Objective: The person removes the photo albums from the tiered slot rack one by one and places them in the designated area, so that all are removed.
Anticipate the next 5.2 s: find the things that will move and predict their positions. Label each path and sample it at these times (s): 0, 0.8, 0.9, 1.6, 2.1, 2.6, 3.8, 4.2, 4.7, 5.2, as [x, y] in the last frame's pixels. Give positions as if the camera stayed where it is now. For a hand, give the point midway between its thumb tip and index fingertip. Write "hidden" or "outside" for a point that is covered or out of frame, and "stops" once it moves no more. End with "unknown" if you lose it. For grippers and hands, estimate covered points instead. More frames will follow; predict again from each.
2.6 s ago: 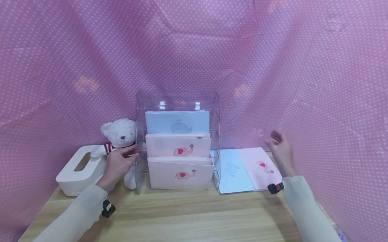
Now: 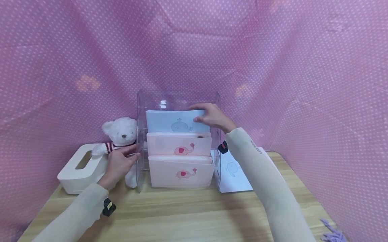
blue whale photo album: [178, 124] [178, 123] [179, 122] [184, 117] [191, 106] [195, 102] [188, 130] [181, 147] [170, 176] [164, 194]
right hand: [188, 115] [189, 114] [190, 113] [199, 105] [208, 96] [215, 93] [212, 121] [203, 135] [190, 158] [181, 173]

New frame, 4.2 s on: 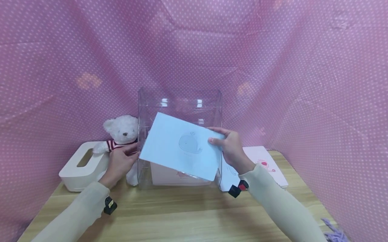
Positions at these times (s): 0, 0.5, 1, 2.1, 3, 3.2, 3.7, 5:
blue whale photo album: [182, 147] [171, 175] [165, 193] [156, 211] [152, 220] stops
right hand: [205, 135] [192, 157] [183, 172] [173, 187] [169, 199] [169, 200] [168, 201] [175, 175]

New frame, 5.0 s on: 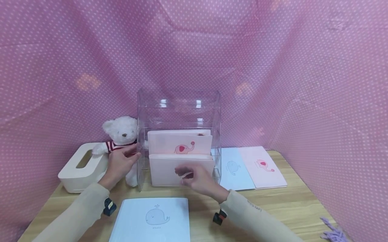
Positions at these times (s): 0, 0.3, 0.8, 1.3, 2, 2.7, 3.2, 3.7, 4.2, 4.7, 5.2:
pink elephant photo album: [179, 145] [179, 145] [179, 145] [179, 145] [179, 145] [180, 144] [180, 144] [179, 144] [182, 139] [189, 126] [202, 126]
right hand: [175, 176] [179, 163] [194, 130] [200, 123] [199, 129] [192, 136] [193, 136] [193, 135] [198, 128] [210, 116] [223, 115]

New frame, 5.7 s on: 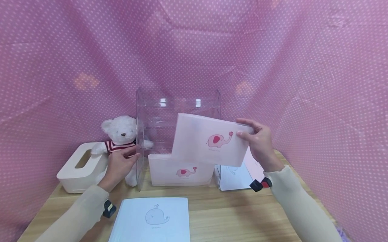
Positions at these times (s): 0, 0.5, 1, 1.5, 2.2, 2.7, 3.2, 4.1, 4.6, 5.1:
pink elephant photo album: [212, 140] [220, 164] [227, 192] [226, 204] [227, 206] [226, 206] [226, 211] [223, 215] [219, 217] [217, 217]
right hand: [233, 127] [240, 147] [242, 167] [239, 179] [237, 181] [236, 182] [234, 187] [230, 190] [226, 192] [224, 193]

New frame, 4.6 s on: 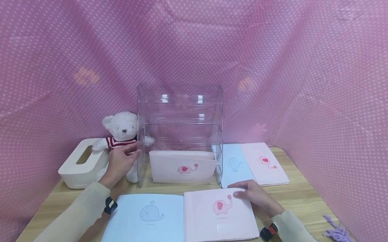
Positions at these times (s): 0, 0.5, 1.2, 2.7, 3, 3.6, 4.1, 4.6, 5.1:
right hand: [228, 190] [226, 191] [226, 191] [208, 154] [205, 152] [194, 159] [191, 160] [192, 157] [193, 155]

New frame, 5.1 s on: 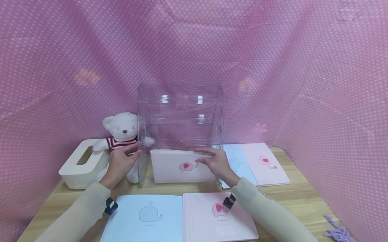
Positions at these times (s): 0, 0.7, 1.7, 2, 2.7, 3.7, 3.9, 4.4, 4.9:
pink elephant photo album: [184, 167] [186, 162] [201, 154] [210, 154] [241, 165] [283, 179] [285, 183] [286, 200] [282, 203]
right hand: [193, 156] [197, 151] [216, 141] [226, 142] [257, 150] [299, 162] [301, 165] [295, 177] [283, 179]

